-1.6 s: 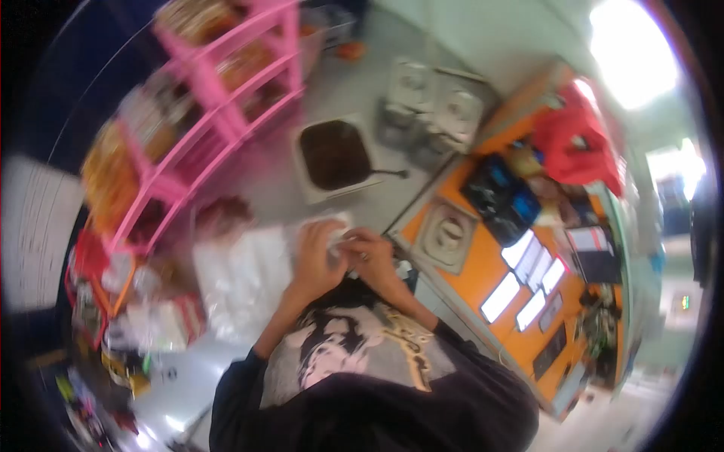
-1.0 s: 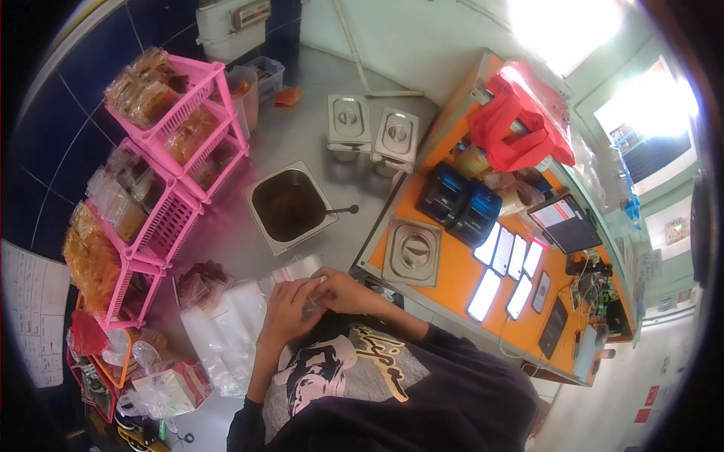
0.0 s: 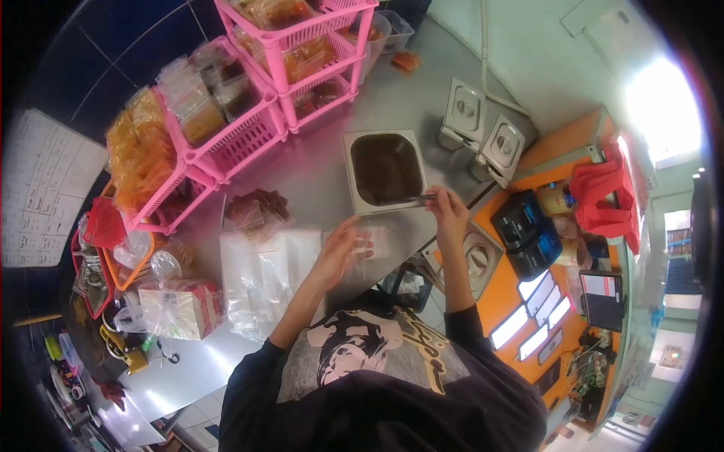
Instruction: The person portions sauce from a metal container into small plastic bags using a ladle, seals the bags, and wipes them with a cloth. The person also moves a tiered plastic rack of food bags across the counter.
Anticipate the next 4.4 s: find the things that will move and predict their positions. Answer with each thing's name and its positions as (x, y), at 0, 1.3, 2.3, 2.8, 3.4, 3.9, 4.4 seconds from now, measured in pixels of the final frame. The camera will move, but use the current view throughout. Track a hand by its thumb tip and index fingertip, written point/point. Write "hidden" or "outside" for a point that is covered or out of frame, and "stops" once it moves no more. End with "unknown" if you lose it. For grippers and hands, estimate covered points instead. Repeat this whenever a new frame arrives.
black ladle: (409, 200) (427, 195) (449, 174) (454, 177) (457, 176) (445, 186) (440, 185)
small clear zip bag: (359, 242) (326, 228) (394, 167) (395, 164) (392, 158) stops
left hand: (350, 230)/(355, 218) (344, 222)/(332, 212) (411, 176)/(377, 141) (410, 173)/(377, 139) (411, 167)/(377, 136) stops
right hand: (441, 191)/(432, 188) (466, 212)/(457, 211) (516, 209)/(503, 204) (522, 222)/(508, 213) (526, 253)/(513, 232) (494, 266)/(491, 244) (493, 254)/(485, 238)

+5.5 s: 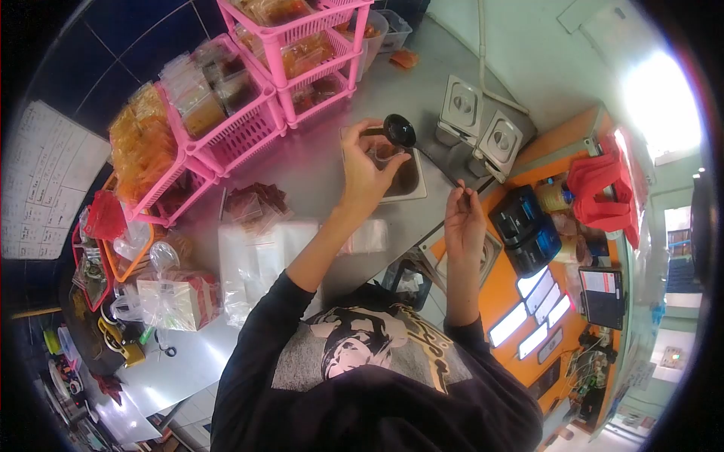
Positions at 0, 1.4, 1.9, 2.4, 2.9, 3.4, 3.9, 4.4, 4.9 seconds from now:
black ladle: (432, 165) (425, 187) stops
small clear zip bag: (384, 151) (348, 255) (344, 263) (332, 270) (327, 258) (325, 262) (290, 274) (298, 262) (301, 267)
brown sauce packet: hidden (238, 212) (238, 212) (238, 212) (238, 212) (246, 207) (262, 244) (275, 255) (285, 264)
left hand: (406, 158)/(368, 123) (340, 252)/(320, 230) (336, 259)/(307, 246) (326, 265)/(305, 251) (285, 245)/(280, 223) (237, 201)/(234, 193) (255, 238)/(242, 227) (279, 252)/(273, 244) (288, 263)/(290, 254)
right hand: (477, 193)/(467, 191) (373, 247)/(363, 244) (359, 260)/(356, 256) (340, 268)/(340, 265) (343, 256)/(337, 253) (339, 263)/(333, 258) (299, 264)/(297, 262) (297, 252)/(297, 249) (295, 256)/(292, 236)

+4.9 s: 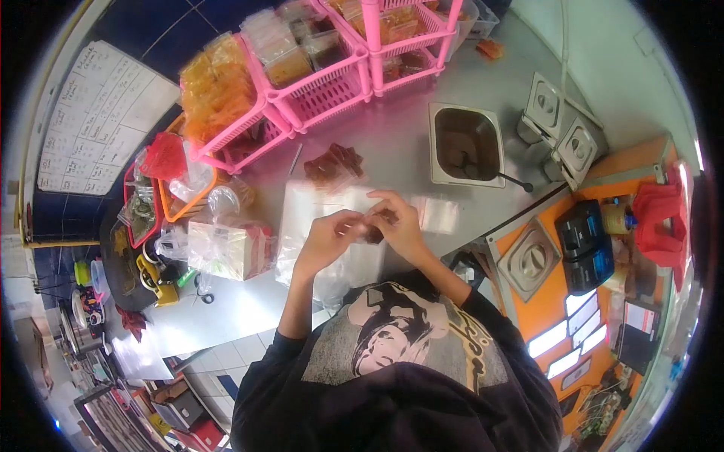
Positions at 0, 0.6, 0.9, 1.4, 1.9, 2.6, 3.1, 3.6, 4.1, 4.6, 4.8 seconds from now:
brown sauce packet: hidden hidden (341, 175) (332, 180) (356, 212) (359, 215) (359, 215) (359, 215) (360, 217) (356, 212) hidden
brown sauce packet: hidden hidden hidden hidden hidden hidden hidden (340, 178) (343, 177) (337, 183) (345, 207)
left hand: (360, 226)/(362, 218) (344, 197)/(337, 179) (342, 184)/(338, 170) (322, 184)/(324, 169) (352, 222)/(354, 207) (340, 185)/(340, 177) (330, 160)/(333, 150) (339, 188)/(336, 176) (337, 175)/(336, 172) (317, 187)/(314, 180) (326, 208)/(327, 199)
right hand: (367, 220)/(369, 199) (378, 236)/(379, 233) (379, 237)/(379, 235) (374, 232)/(373, 229) (364, 216)/(365, 211) (368, 225)/(372, 221) (369, 226)/(372, 222) (369, 227)/(372, 223) (369, 228)/(372, 223) (367, 217)/(369, 215) (359, 212)/(361, 207)

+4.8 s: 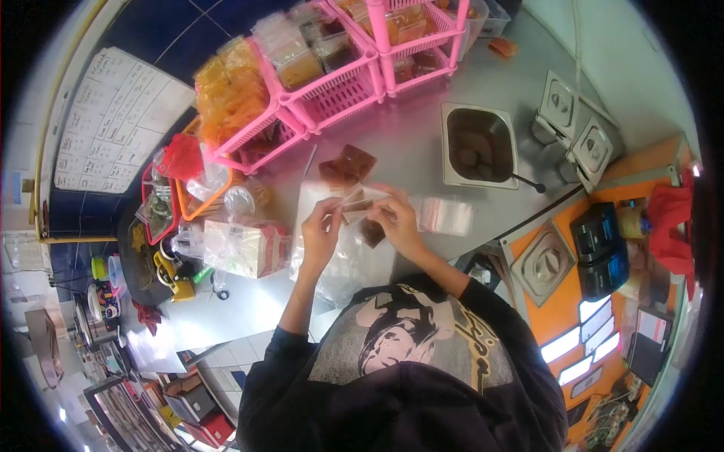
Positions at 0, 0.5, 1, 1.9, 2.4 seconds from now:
left hand: (338, 209)/(339, 200) (338, 221)/(340, 213) (336, 217)/(336, 207) (342, 222)/(337, 203) (339, 223)/(334, 215)
right hand: (371, 213)/(373, 208) (362, 207)/(366, 202) (359, 212)/(365, 209) (353, 212)/(358, 207) (353, 210)/(352, 203)

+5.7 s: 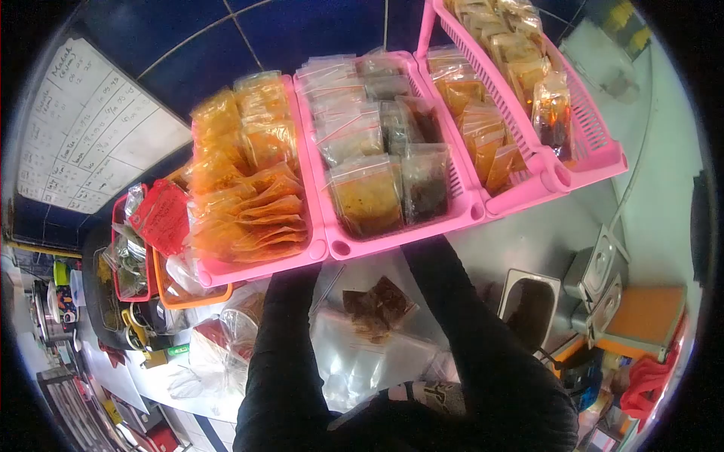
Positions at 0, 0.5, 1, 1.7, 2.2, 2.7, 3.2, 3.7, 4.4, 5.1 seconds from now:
brown sauce packet: (391, 299) (391, 299) (391, 299) (407, 328) (415, 372) (403, 384) (401, 392) (396, 386) (401, 395) (387, 364)
brown sauce packet: (358, 303) (358, 303) (358, 303) (358, 303) (358, 303) (368, 305) (370, 319) (388, 365) (394, 380) hidden
brown sauce packet: (371, 325) (371, 325) (371, 325) (371, 325) (371, 325) (371, 325) (371, 325) (371, 325) (377, 328) (375, 347)
right hand: (386, 204)/(390, 198) (379, 198)/(384, 191) (413, 298)/(412, 285) (422, 341)/(422, 335) (425, 386)/(427, 382) (411, 401)/(413, 397) (413, 402)/(414, 402) (407, 386)/(407, 385) (414, 396)/(415, 396) (391, 363)/(397, 354)

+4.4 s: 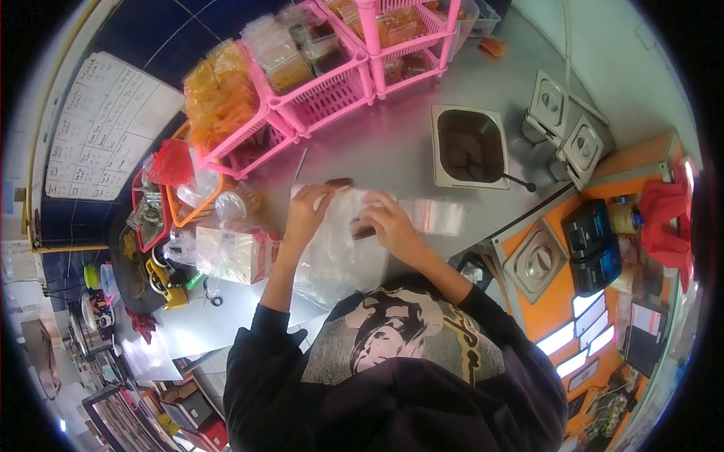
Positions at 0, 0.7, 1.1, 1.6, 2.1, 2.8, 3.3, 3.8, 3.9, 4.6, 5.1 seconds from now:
brown sauce packet: (363, 231) (344, 204) (337, 167) hidden hidden hidden hidden hidden hidden hidden hidden
left hand: (330, 199)/(331, 190) (334, 193)/(328, 182) (310, 164)/(301, 156) (283, 114)/(279, 109) (291, 117)/(288, 113) (297, 110)/(294, 107) (294, 110)/(291, 108) (290, 110)/(288, 109) (289, 109)/(287, 107) (282, 145)/(278, 140) (426, 220)/(430, 203)
right hand: (368, 219)/(366, 216) (341, 192)/(336, 174) (336, 147)/(340, 144) (320, 84)/(324, 77) (319, 86)/(323, 79) (316, 93)/(321, 84) (315, 94)/(320, 84) (310, 97)/(316, 86) (311, 103)/(316, 91) (450, 223)/(460, 208) (448, 215)/(456, 206)

